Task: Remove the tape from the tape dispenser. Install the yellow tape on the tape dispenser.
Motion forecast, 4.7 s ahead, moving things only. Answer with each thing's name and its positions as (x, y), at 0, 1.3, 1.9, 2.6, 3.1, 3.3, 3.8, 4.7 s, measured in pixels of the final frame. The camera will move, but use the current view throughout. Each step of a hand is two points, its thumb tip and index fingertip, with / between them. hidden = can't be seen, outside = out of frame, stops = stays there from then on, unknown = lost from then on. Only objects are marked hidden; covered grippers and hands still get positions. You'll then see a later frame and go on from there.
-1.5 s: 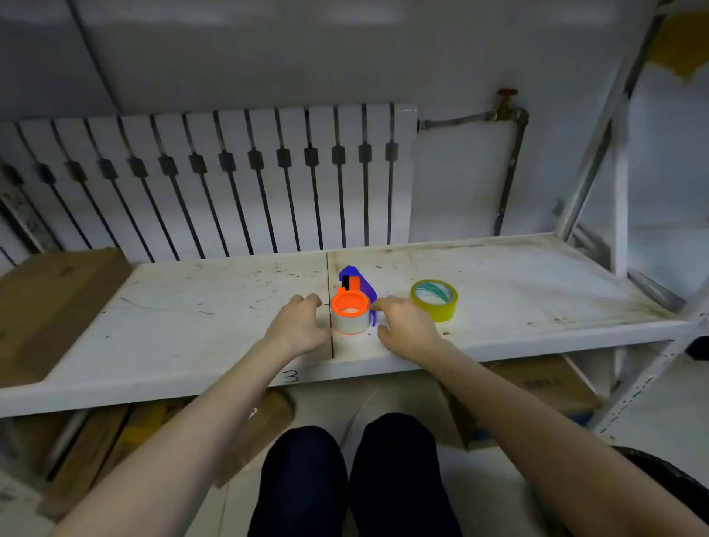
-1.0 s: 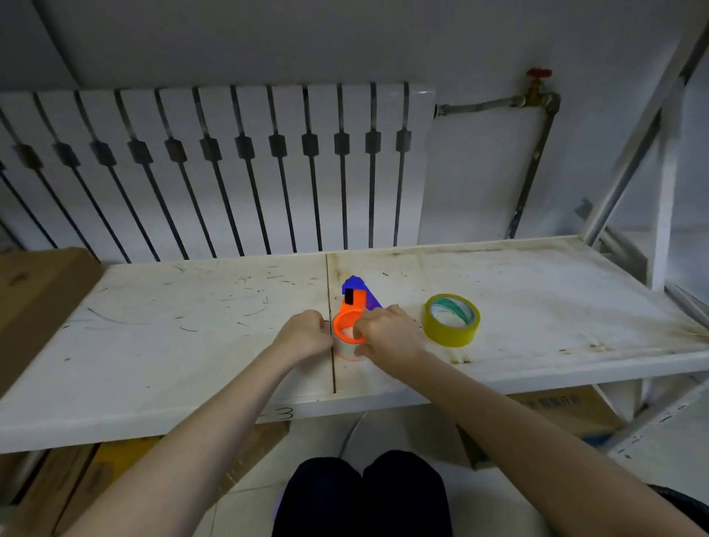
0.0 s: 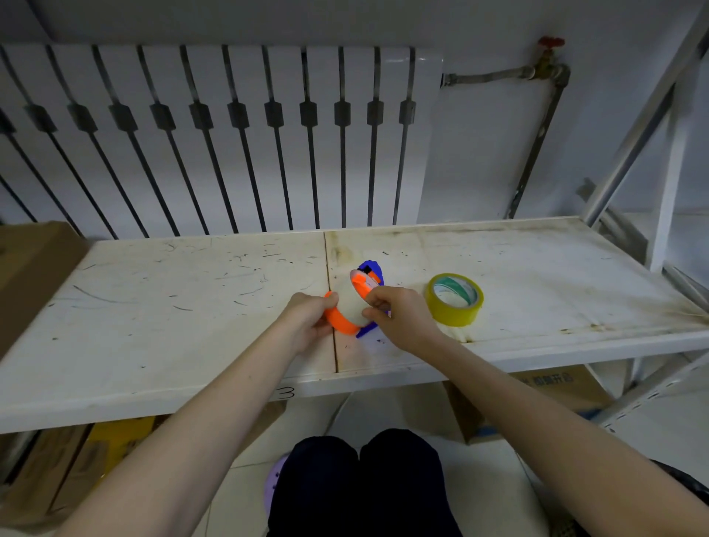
orange and blue tape dispenser: (354, 301) (353, 310) (358, 319) (349, 309) (346, 310) (344, 308) (345, 307) (354, 317)
whitish tape roll: (356, 299) (494, 258) (544, 283) stops
yellow tape roll: (453, 299) (453, 299) (453, 299) (449, 297) (410, 286) (384, 291) (377, 301) (369, 318)
left hand: (338, 298)/(331, 302) (372, 296)/(354, 267) (385, 301)/(381, 278) (358, 290)/(336, 261) (329, 313)/(329, 305) (325, 319)/(329, 319) (329, 318)/(329, 320) (335, 305)/(335, 314)
right hand: (365, 310)/(365, 306) (492, 283)/(487, 280) (521, 289)/(544, 280) (453, 315)/(448, 303) (425, 289)/(416, 299) (401, 291)/(391, 303) (391, 299)/(387, 316) (377, 302)/(374, 317)

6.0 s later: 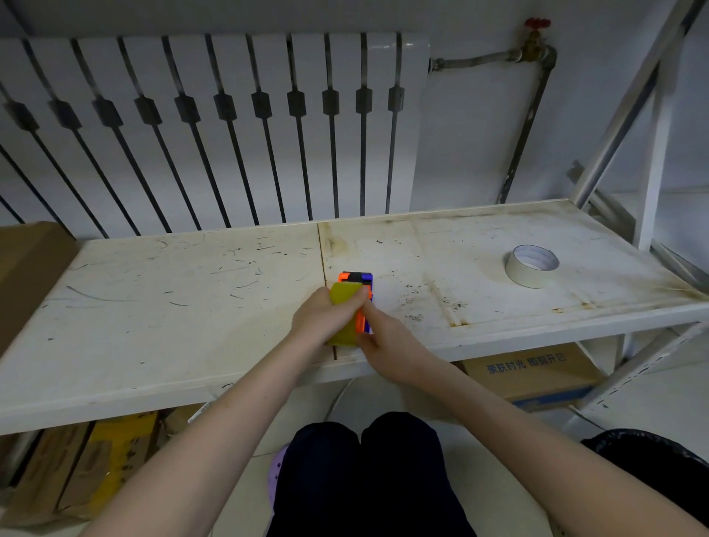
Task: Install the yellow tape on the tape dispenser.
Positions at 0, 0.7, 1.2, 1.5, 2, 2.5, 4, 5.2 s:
orange and blue tape dispenser: (356, 303) (362, 313) (364, 314) (378, 304) (386, 309) (391, 309) (375, 308) (375, 328)
yellow tape roll: (346, 312) (341, 324) (348, 323) (372, 323) (386, 334) (382, 321) (377, 334) (370, 318)
left hand: (368, 285)/(351, 304) (347, 340)/(343, 313) (360, 343)/(354, 317) (389, 350)/(374, 323) (399, 357)/(385, 324) (382, 337)/(391, 295) (372, 346)/(388, 298) (390, 325)/(379, 286)
right hand: (358, 332)/(352, 290) (375, 306)/(372, 314) (385, 305)/(386, 322) (390, 307)/(398, 318) (401, 316)/(406, 325) (407, 317)/(407, 322) (391, 318)/(401, 328) (404, 292)/(396, 301)

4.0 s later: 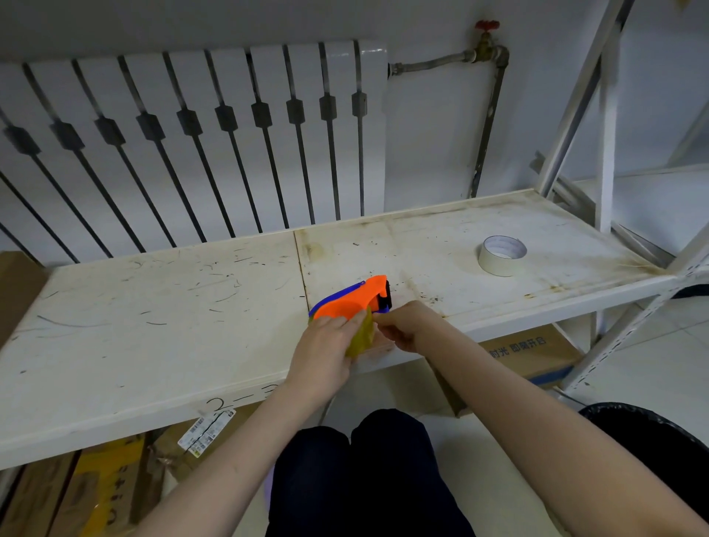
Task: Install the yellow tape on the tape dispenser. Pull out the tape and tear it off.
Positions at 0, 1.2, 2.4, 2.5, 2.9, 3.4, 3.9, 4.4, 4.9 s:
orange and blue tape dispenser: (352, 309) (352, 329) (354, 329) (349, 328) stops
yellow tape roll: (357, 334) (347, 319) (341, 323) (340, 324) (336, 325) (325, 329) (329, 326) stops
left hand: (353, 347)/(364, 298) (366, 324)/(354, 287) (359, 344)/(337, 289) (354, 345)/(322, 282) (348, 344)/(329, 313) (338, 343)/(319, 314) (344, 326)/(333, 296) (352, 328)/(339, 301) (347, 327)/(332, 301)
right hand: (369, 317)/(379, 327) (380, 291)/(372, 301) (355, 261)/(348, 269) (348, 262)/(341, 270) (374, 258)/(367, 261) (407, 297)/(401, 295) (373, 275)/(382, 264) (339, 234)/(339, 225) (327, 244)/(327, 231)

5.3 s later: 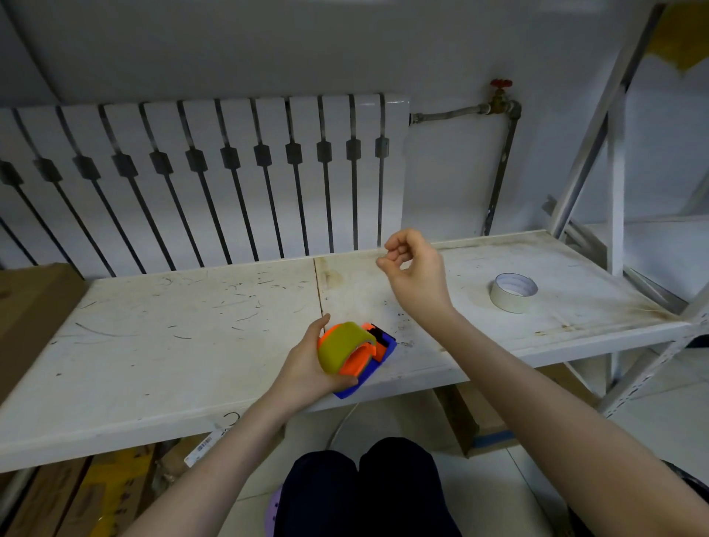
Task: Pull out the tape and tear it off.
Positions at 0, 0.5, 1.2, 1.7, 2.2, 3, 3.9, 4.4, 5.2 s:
left hand: (363, 379)/(331, 313) (355, 374)/(332, 325) (347, 339)/(335, 314) (342, 345)/(342, 321) (344, 351)/(345, 327) (379, 336)/(378, 312) (369, 332)/(392, 342) (374, 330)/(394, 348) (374, 334)/(402, 338)
right hand: (381, 258)/(385, 247) (404, 304)/(412, 297) (392, 284)/(389, 277) (392, 287)/(386, 274) (420, 245)/(425, 233) (437, 284)/(446, 272) (438, 320)/(442, 305) (438, 328)/(443, 314) (457, 341)/(459, 326)

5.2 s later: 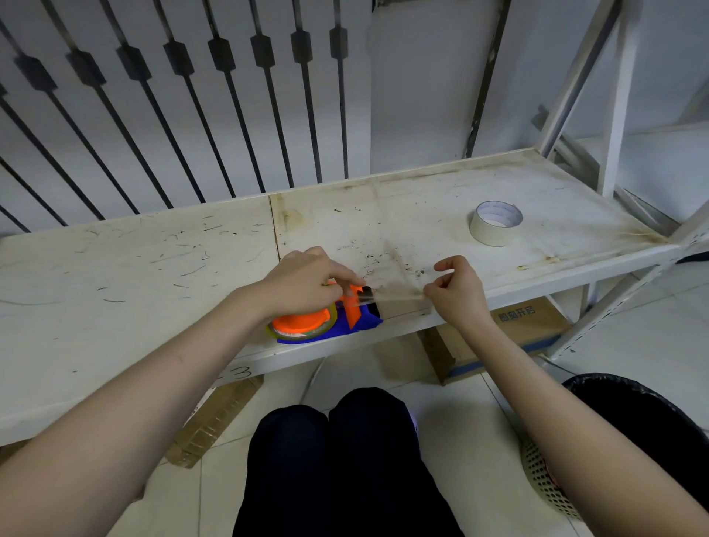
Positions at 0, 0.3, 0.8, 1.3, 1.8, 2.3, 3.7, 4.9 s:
left hand: (334, 285)/(367, 287) (338, 282)/(358, 303) (339, 278)/(356, 299) (347, 299)/(355, 301) (349, 308)/(341, 303) (343, 303)/(362, 293) (346, 303)/(361, 292) (363, 281)/(350, 265)
right hand: (431, 284)/(434, 267) (423, 281)/(428, 264) (424, 274)/(426, 255) (420, 274)/(421, 259) (413, 255)/(415, 243) (405, 257)/(407, 246) (402, 251)/(400, 237) (407, 257)/(407, 243)

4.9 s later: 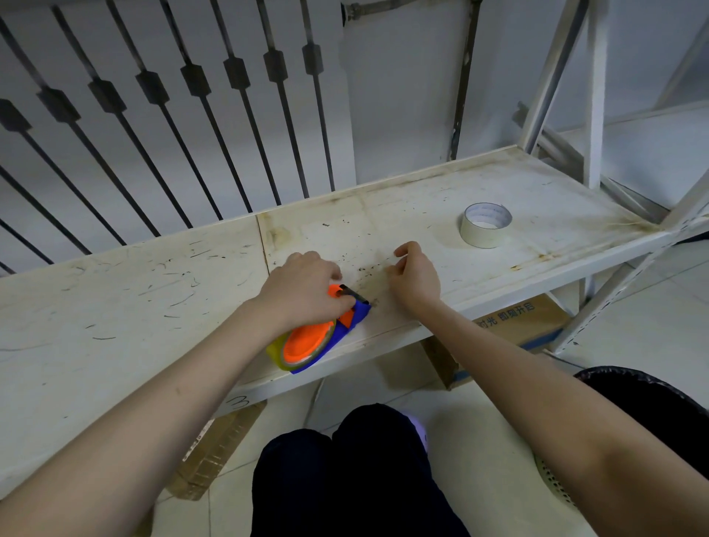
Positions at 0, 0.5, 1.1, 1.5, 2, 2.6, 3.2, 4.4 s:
orange and blue tape dispenser: (323, 329) (321, 325) (311, 294) (303, 296) (297, 297) (297, 298) (289, 290) (364, 244)
yellow tape roll: (301, 342) (301, 337) (298, 325) (295, 327) (291, 328) (291, 327) (288, 318) (364, 264)
left hand: (355, 298)/(341, 282) (361, 308)/(339, 293) (341, 282)/(309, 251) (329, 283)/(294, 252) (317, 284)/(281, 254) (314, 282)/(279, 253) (296, 260)/(262, 249) (292, 277)/(296, 269)
right hand: (399, 267)/(398, 254) (397, 260)/(402, 250) (379, 213)/(379, 211) (347, 234)/(349, 232) (326, 261)/(328, 263) (320, 270)/(333, 283) (306, 342)/(309, 286) (341, 270)/(392, 233)

